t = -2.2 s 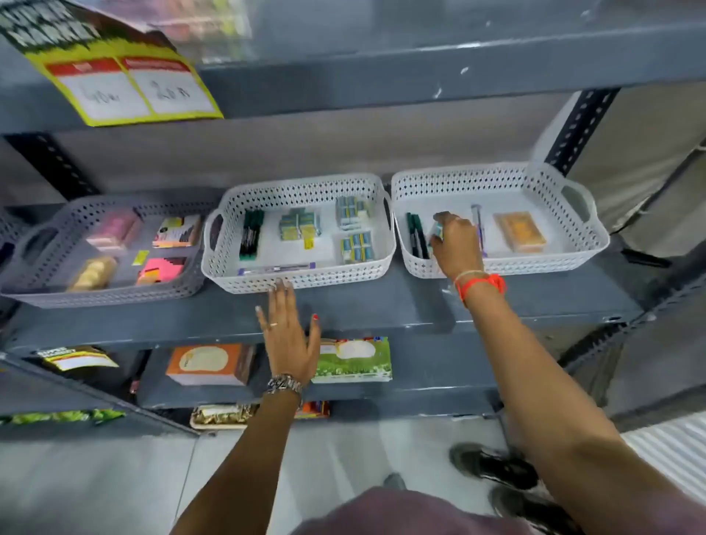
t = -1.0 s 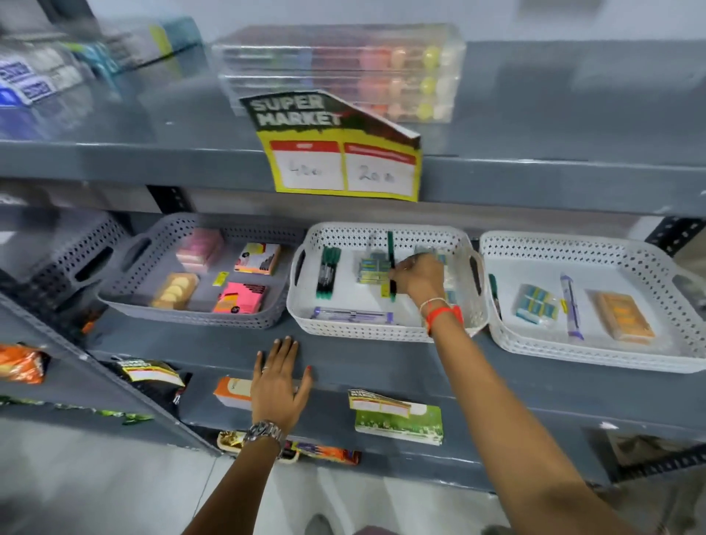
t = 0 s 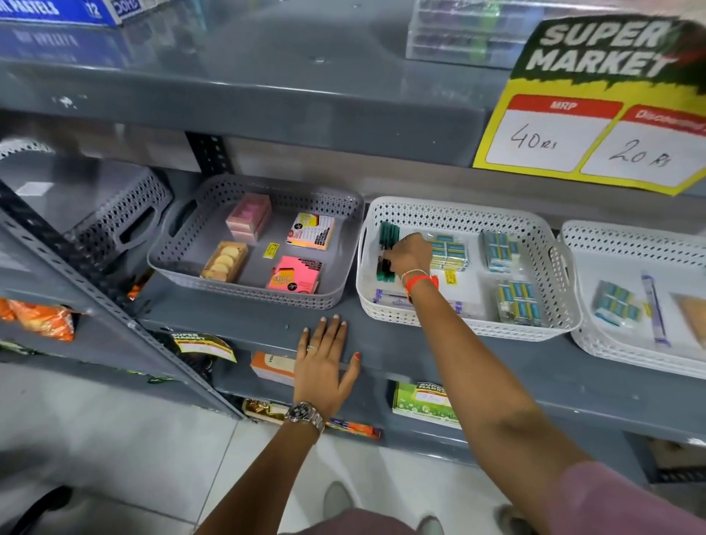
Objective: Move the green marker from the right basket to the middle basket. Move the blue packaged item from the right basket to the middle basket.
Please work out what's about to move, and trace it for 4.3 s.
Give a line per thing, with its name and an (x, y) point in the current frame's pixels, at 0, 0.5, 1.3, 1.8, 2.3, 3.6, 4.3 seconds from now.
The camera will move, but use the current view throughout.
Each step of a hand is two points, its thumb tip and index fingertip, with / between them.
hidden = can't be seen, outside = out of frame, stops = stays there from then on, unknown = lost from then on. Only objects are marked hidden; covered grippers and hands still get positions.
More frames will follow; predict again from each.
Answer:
green marker: hidden hidden (582, 265) (431, 246) (392, 251) stops
blue striped packet: (617, 304) (617, 304) (617, 304) (617, 304) (617, 304) (612, 306) (594, 242)
left hand: (354, 354)/(343, 331) (421, 373)/(409, 348) (438, 368)/(411, 347) (378, 345)/(357, 335) (367, 352)/(357, 338) (503, 390)/(485, 362) (450, 375)/(432, 353)
right hand: (381, 250)/(389, 254) (556, 246)/(551, 243) (588, 275)/(592, 278) (432, 247)/(445, 252) (383, 251)/(396, 259) (612, 296)/(637, 301) (585, 238)/(617, 244)

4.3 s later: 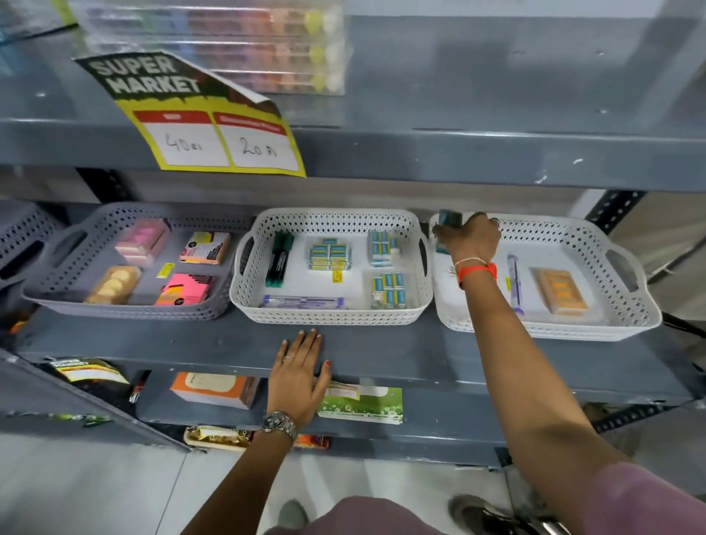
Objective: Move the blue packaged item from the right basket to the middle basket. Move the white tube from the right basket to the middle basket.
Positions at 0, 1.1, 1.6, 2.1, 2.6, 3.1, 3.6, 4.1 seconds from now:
blue striped packet: (448, 229) (381, 239) stops
white and purple tube: (514, 283) (514, 283) (513, 276) (512, 268) (446, 233) (313, 290) (302, 299) (296, 301)
left hand: (324, 364)/(316, 348) (277, 355)/(276, 344) (354, 372)/(353, 353) (369, 373)/(365, 354) (342, 369)/(340, 350) (289, 366)/(288, 349) (290, 364)/(290, 345) (303, 366)/(302, 345)
right hand: (432, 226)/(464, 229) (385, 222)/(399, 229) (502, 263)/(501, 264) (513, 277)/(521, 277) (444, 239)/(452, 235) (324, 286)/(324, 281) (311, 296)/(313, 290) (344, 253)/(338, 255)

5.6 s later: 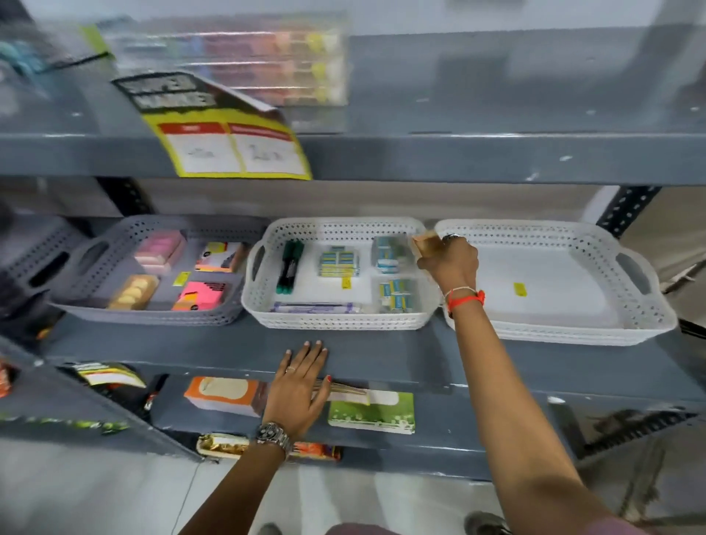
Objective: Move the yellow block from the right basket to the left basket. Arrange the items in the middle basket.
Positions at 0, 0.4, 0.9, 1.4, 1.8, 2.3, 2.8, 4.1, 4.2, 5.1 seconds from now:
yellow block in clear wrap: (426, 245) (276, 259) (147, 272) (118, 285) (127, 289) stops
left hand: (326, 380)/(322, 359) (220, 381)/(226, 362) (130, 369)/(140, 355) (32, 294)/(48, 281) (101, 254)/(120, 276) (99, 249)/(124, 273) (167, 225)/(176, 226) (371, 218)/(373, 248) (374, 217)/(374, 240) (357, 242)/(363, 254)
right hand: (418, 261)/(434, 252) (265, 274)/(277, 267) (126, 282)/(158, 276) (95, 279)/(125, 278) (135, 280)/(139, 288) (135, 286)/(143, 291) (267, 250)/(271, 247) (406, 231)/(409, 242) (404, 236)/(400, 246) (395, 256)/(396, 269)

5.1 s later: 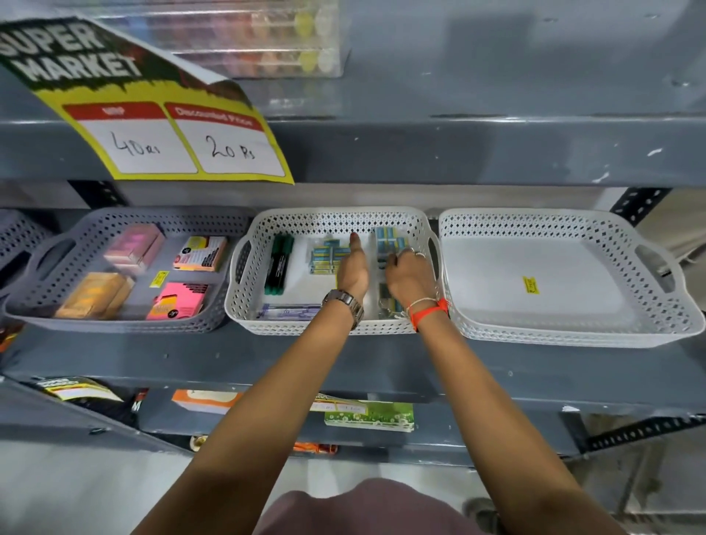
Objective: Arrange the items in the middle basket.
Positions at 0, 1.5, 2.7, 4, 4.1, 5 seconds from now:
green marker: (284, 264) (284, 264) (284, 262) (305, 259) (304, 258) (294, 261)
white and purple tube: (289, 311) (309, 311) (274, 312) stops
left hand: (352, 237)/(358, 249) (301, 295)/(296, 305) (249, 234)/(268, 252) (251, 238)/(268, 259) (251, 234)/(262, 257) (250, 239)/(264, 265)
right hand: (394, 254)/(395, 267) (337, 292)/(334, 295) (286, 272)/(276, 276) (297, 281)/(301, 276) (301, 276)/(303, 273) (301, 276)/(299, 272)

